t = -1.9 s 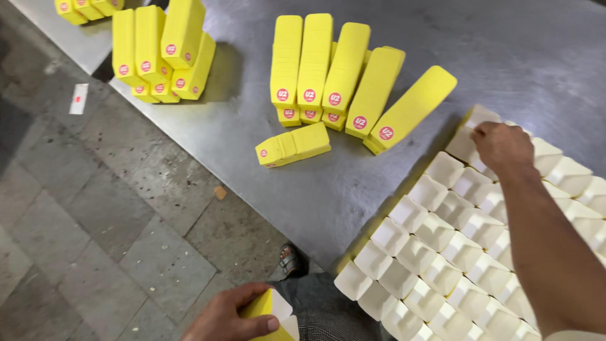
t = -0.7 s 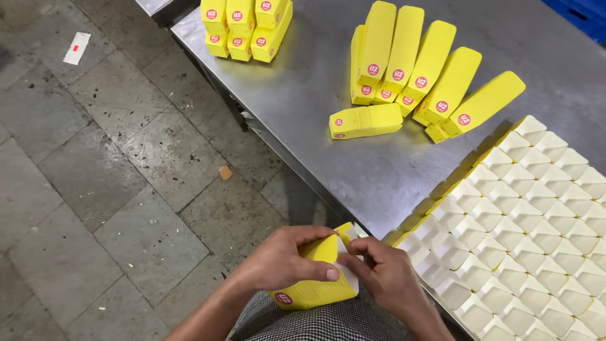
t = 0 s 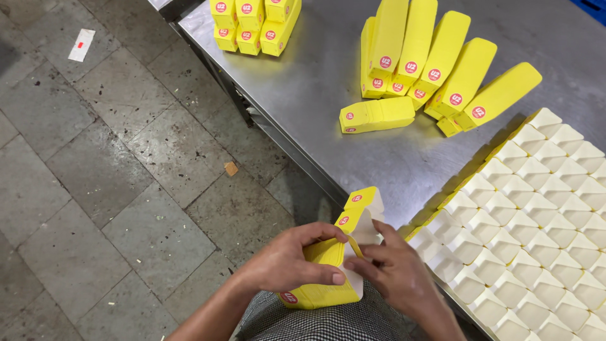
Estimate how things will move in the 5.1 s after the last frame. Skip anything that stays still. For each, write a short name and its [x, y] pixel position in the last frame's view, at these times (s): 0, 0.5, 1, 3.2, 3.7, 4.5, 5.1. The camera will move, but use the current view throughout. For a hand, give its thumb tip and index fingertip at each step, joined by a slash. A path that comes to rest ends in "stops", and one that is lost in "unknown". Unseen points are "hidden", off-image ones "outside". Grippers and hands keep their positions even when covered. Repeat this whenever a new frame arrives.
stack of yellow paper cartons: [320, 278] [315, 280] [306, 283] [292, 199] [301, 228] [334, 229] [339, 225]
bunch of open yellow cartons: [361, 220] [365, 229] [419, 207] [376, 172] [393, 184] [424, 205] [424, 205]
bunch of open yellow cartons: hidden hidden hidden hidden [361, 192] [483, 147] [473, 154]
left hand: [342, 279]/[342, 241] [345, 263]/[336, 232] [331, 262]/[319, 249] [300, 221]/[307, 197] [316, 229]/[321, 195] [349, 223]/[345, 201] [352, 223]/[347, 205]
right hand: [356, 265]/[354, 260] [372, 240]/[384, 247] [414, 224]/[424, 210] [368, 171]/[369, 164] [371, 195]/[374, 192] [474, 162]/[489, 154] [428, 186]/[429, 164]

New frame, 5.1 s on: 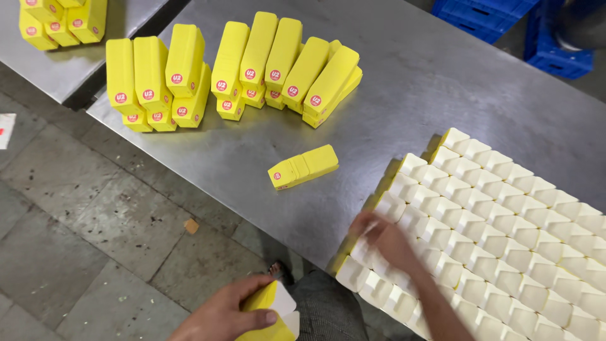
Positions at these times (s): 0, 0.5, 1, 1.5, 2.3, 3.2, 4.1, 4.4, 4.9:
stack of yellow paper cartons: [270, 315] [254, 332] [256, 340] [272, 305] [270, 329] outside outside outside outside
bunch of open yellow cartons: hidden [280, 295] [303, 300] [435, 133] [425, 142] [425, 142] [425, 142] [425, 142] hidden
bunch of open yellow cartons: hidden hidden hidden hidden hidden [287, 280] [262, 282] [269, 284] [341, 236]
left hand: [279, 316]/[280, 283] [267, 331]/[274, 292] [269, 334]/[272, 293] [278, 312]/[280, 288] [281, 325]/[284, 286] outside/[241, 305] outside/[244, 312] outside/[244, 308] [232, 339]/[238, 312]
right hand: [355, 244]/[352, 221] [310, 308]/[306, 305] [318, 287]/[322, 285] [430, 132]/[434, 130] [297, 333]/[293, 335] [301, 277]/[303, 270] [263, 324]/[278, 318] [274, 317]/[288, 314] [338, 256]/[347, 240]

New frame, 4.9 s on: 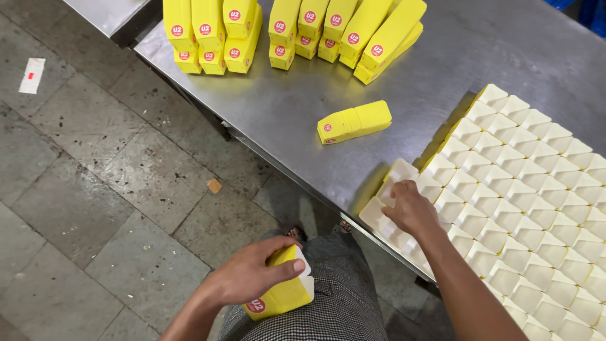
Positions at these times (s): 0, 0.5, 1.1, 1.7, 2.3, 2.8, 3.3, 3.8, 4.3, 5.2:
stack of yellow paper cartons: [281, 286] [289, 282] [288, 280] [293, 282] [306, 273] [317, 254] [321, 233] [301, 221] [303, 217] [307, 238]
bunch of open yellow cartons: hidden hidden [339, 235] [338, 220] [413, 161] [431, 138] stops
bunch of open yellow cartons: hidden hidden hidden hidden hidden hidden hidden [333, 200] [338, 181] [466, 90]
left hand: [299, 266]/[296, 247] [301, 275]/[303, 249] [301, 274]/[300, 242] [305, 283]/[302, 242] [318, 252]/[319, 233] [326, 242]/[316, 228] [340, 229]/[330, 202] [311, 218]/[308, 189] [314, 220]/[313, 182] [310, 239]/[314, 228]
right hand: [384, 212]/[394, 198] [335, 263]/[332, 256] [348, 236]/[348, 229] [355, 218]/[355, 214] [410, 183]/[421, 174] [427, 155]/[434, 136] [344, 243]/[338, 245] [346, 198]/[347, 194] [355, 181]/[357, 175] [461, 87]/[464, 86]

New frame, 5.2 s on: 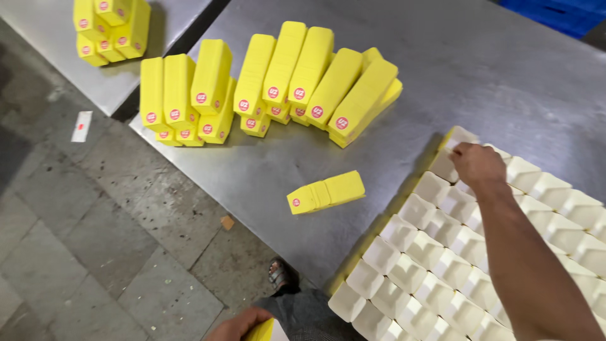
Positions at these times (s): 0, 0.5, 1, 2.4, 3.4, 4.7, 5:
stack of yellow paper cartons: [265, 332] [255, 334] outside outside outside outside outside
stack of yellow paper cartons: [327, 192] [326, 192] [289, 170] stops
bunch of open yellow cartons: hidden hidden hidden [256, 306] [343, 257] stops
left hand: [266, 334]/[276, 316] outside/[266, 315] outside/[241, 309] outside/[213, 337] outside/[222, 327] outside/[216, 330] outside/[216, 325]
right hand: [446, 152]/[452, 148] [328, 195]/[368, 186] outside [253, 333]/[260, 319] [334, 279]/[345, 261] [260, 332]/[267, 319] [263, 320]/[269, 318]

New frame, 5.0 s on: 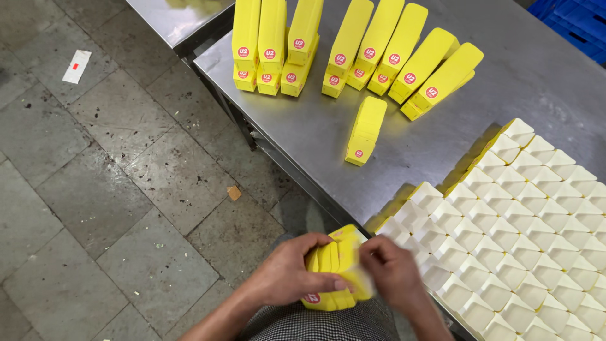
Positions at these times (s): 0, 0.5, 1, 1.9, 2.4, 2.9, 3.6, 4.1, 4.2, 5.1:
stack of yellow paper cartons: [327, 278] [347, 275] [366, 255] [355, 221] [359, 217] [380, 230] [350, 250] [373, 231] [374, 242] [317, 229]
bunch of open yellow cartons: [352, 258] [367, 228] [463, 154] [461, 161] [461, 161] [461, 161] hidden hidden hidden hidden
bunch of open yellow cartons: hidden hidden hidden hidden [367, 193] [442, 181] [498, 123] [510, 120] [510, 120] hidden
left hand: [338, 286]/[329, 247] [357, 285]/[352, 245] [370, 253]/[355, 236] [369, 227]/[359, 207] [371, 233]/[360, 199] [377, 248]/[377, 204] [343, 257]/[347, 242] [359, 253]/[360, 222] [365, 252]/[363, 221] [323, 244]/[319, 201]
right hand: [363, 251]/[365, 251] [369, 265]/[372, 264] [453, 172]/[465, 160] [372, 235]/[367, 237] [368, 220]/[372, 221] [457, 188]/[463, 178] [483, 123]/[494, 118] [384, 250]/[374, 253] [379, 249]/[369, 254] [337, 227]/[337, 223]

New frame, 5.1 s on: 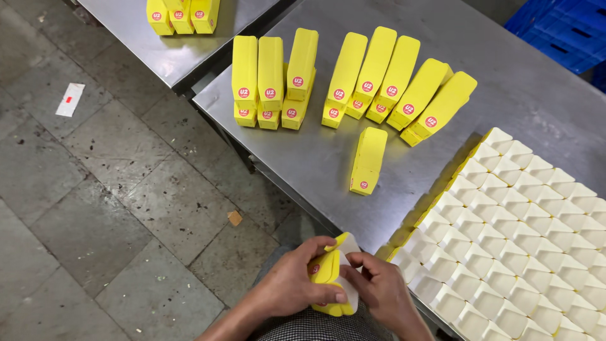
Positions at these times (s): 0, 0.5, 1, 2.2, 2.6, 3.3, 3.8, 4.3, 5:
stack of yellow paper cartons: [333, 278] [342, 267] [387, 228] [395, 227] stops
stack of yellow paper cartons: [368, 161] [368, 161] [368, 161] [357, 180] [300, 245] [283, 294] [287, 282] [279, 304] [282, 301]
left hand: [341, 296]/[332, 245] [336, 313]/[329, 252] [338, 294]/[315, 230] [303, 247]/[292, 224] [309, 210]/[311, 208] [267, 217]/[285, 220] [267, 276]/[278, 254] [292, 298]/[292, 267] [305, 293]/[308, 257]
right hand: [350, 268]/[349, 262] [364, 256]/[368, 245] [380, 243]/[392, 232] [359, 186]/[372, 159] [328, 250]/[330, 228] [323, 268]/[312, 270] [333, 289]/[317, 261] [335, 296]/[317, 280] [360, 259]/[359, 249]

